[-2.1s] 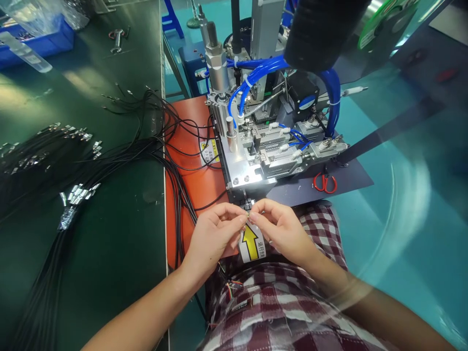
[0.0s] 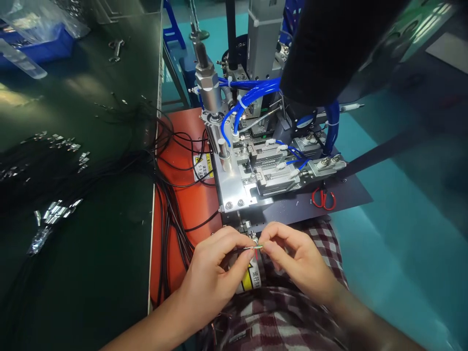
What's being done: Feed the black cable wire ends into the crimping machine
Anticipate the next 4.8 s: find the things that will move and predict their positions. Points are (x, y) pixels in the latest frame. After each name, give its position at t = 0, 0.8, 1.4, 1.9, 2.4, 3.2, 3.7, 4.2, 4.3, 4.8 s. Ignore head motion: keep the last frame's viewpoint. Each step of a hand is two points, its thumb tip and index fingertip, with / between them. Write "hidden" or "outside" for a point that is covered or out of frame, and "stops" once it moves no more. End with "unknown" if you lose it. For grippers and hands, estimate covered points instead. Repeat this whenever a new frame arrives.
black cable with stripped wire ends: (250, 248) (257, 252) (255, 250) (254, 250) (257, 251) (254, 248) (248, 241) stops
left hand: (251, 253)/(257, 253) (253, 258)/(261, 259) (252, 253)/(257, 256) (254, 255)/(258, 255) (253, 254)/(259, 256) (255, 251)/(256, 254) (253, 244)/(252, 247) (250, 241)/(245, 243) (251, 241)/(246, 244) (252, 245)/(251, 241)
right hand: (262, 242)/(264, 251) (269, 252)/(271, 263) (262, 248)/(270, 256) (260, 251)/(269, 261) (267, 247)/(268, 254) (259, 239)/(263, 250) (254, 240)/(252, 243) (257, 235)/(256, 240) (253, 237)/(252, 241) (252, 237)/(258, 249)

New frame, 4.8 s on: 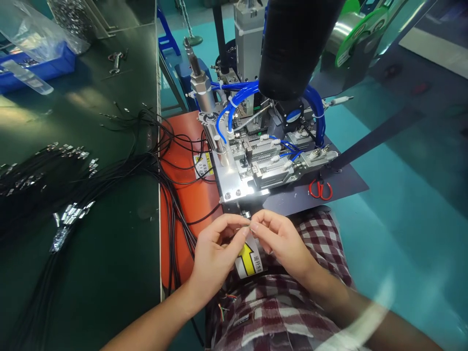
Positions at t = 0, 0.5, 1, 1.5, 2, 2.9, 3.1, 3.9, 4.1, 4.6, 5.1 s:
black cable with stripped wire ends: (247, 225) (247, 223) (247, 215) (247, 215) (247, 215) (245, 215) stops
left hand: (250, 229)/(249, 227) (243, 223)/(245, 223) (237, 224)/(248, 216) (238, 226)/(247, 218) (239, 227)/(247, 218) (238, 223)/(246, 221) (239, 225)/(246, 222) (236, 224)/(246, 221) (235, 226)/(245, 221) stops
right hand: (249, 222)/(256, 233) (252, 218)/(259, 226) (250, 211)/(257, 219) (249, 210)/(256, 220) (251, 211)/(255, 219) (252, 212)/(252, 216) (253, 212)/(253, 217) (251, 211)/(254, 217) (252, 211)/(255, 218) (247, 212)/(246, 217) (247, 209)/(252, 217)

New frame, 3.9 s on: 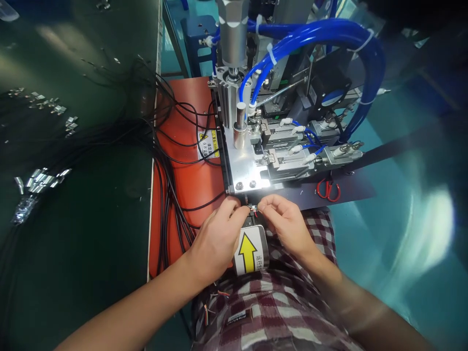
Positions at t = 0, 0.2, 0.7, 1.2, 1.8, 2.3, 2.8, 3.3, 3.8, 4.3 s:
black cable with stripped wire ends: (250, 209) (250, 208) (246, 209) (248, 208) (249, 210) (248, 210) (248, 208) (249, 207) (241, 213) (229, 215)
left hand: (241, 218)/(251, 215) (240, 219)/(251, 214) (236, 216)/(249, 216) (236, 217)/(248, 215) (234, 217)/(246, 214) (231, 219)/(244, 213) (233, 227)/(242, 212) (237, 223)/(247, 209) (217, 251)/(221, 221) (216, 246)/(219, 219)
right hand: (259, 205)/(260, 212) (260, 205)/(261, 212) (254, 206)/(252, 211) (256, 202)/(259, 211) (258, 213)/(258, 220) (259, 204)/(263, 214) (257, 200)/(260, 214) (258, 201)/(260, 214) (258, 204)/(261, 217) (296, 212)/(281, 216)

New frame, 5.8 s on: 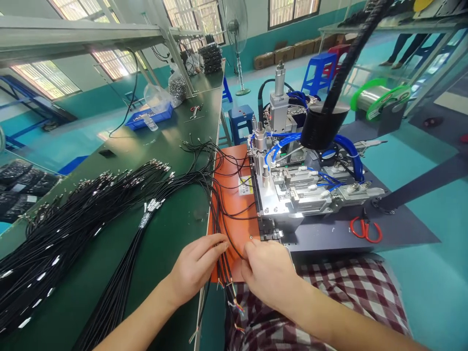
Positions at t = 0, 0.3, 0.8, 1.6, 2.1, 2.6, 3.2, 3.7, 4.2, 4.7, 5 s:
black cable with stripped wire ends: (238, 252) (257, 249) (272, 257) (276, 251) (267, 254) (275, 249) (283, 242) (284, 242) (282, 241) stops
tied bundle of black cables: (144, 219) (144, 219) (144, 219) (150, 218) (162, 220) stops
left hand: (216, 252)/(228, 247) (238, 267)/(252, 258) (266, 261)/(273, 251) (189, 185)/(184, 176) (236, 204)/(238, 196) (274, 248)/(275, 258) (288, 245)/(287, 254) (290, 244)/(287, 253) (287, 242)/(285, 241) stops
right hand: (249, 258)/(249, 261) (285, 251)/(278, 255) (286, 261)/(280, 254) (293, 256)/(292, 262) (285, 252)/(283, 262) (285, 251)/(282, 244) (293, 238)/(292, 242) (288, 240)/(289, 242) (286, 242)/(288, 250) (282, 244)/(282, 251) (290, 238)/(289, 242)

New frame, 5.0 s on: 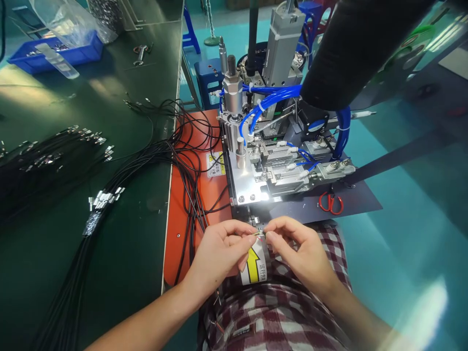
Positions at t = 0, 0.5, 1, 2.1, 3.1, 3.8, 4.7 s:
black cable with stripped wire ends: (256, 234) (256, 238) (256, 237) (256, 231) (255, 220) stops
left hand: (262, 236)/(259, 237) (263, 237)/(256, 240) (261, 236)/(257, 240) (253, 234)/(258, 234) (246, 228)/(257, 222) stops
right hand: (267, 233)/(266, 236) (260, 237)/(259, 239) (261, 236)/(262, 245) (262, 226)/(267, 235) (263, 217)/(265, 224) stops

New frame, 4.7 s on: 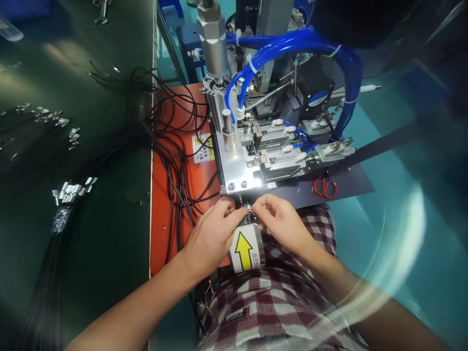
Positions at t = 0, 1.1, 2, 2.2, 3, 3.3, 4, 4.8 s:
black cable with stripped wire ends: (247, 209) (247, 209) (245, 209) (243, 208) (245, 209) (245, 210) (246, 209) (233, 213)
left hand: (236, 219)/(248, 212) (237, 219)/(248, 212) (235, 218)/(246, 211) (234, 218)/(244, 212) (233, 218)/(244, 211) (233, 218)/(244, 211) (230, 222)/(245, 212) (204, 237)/(223, 219)

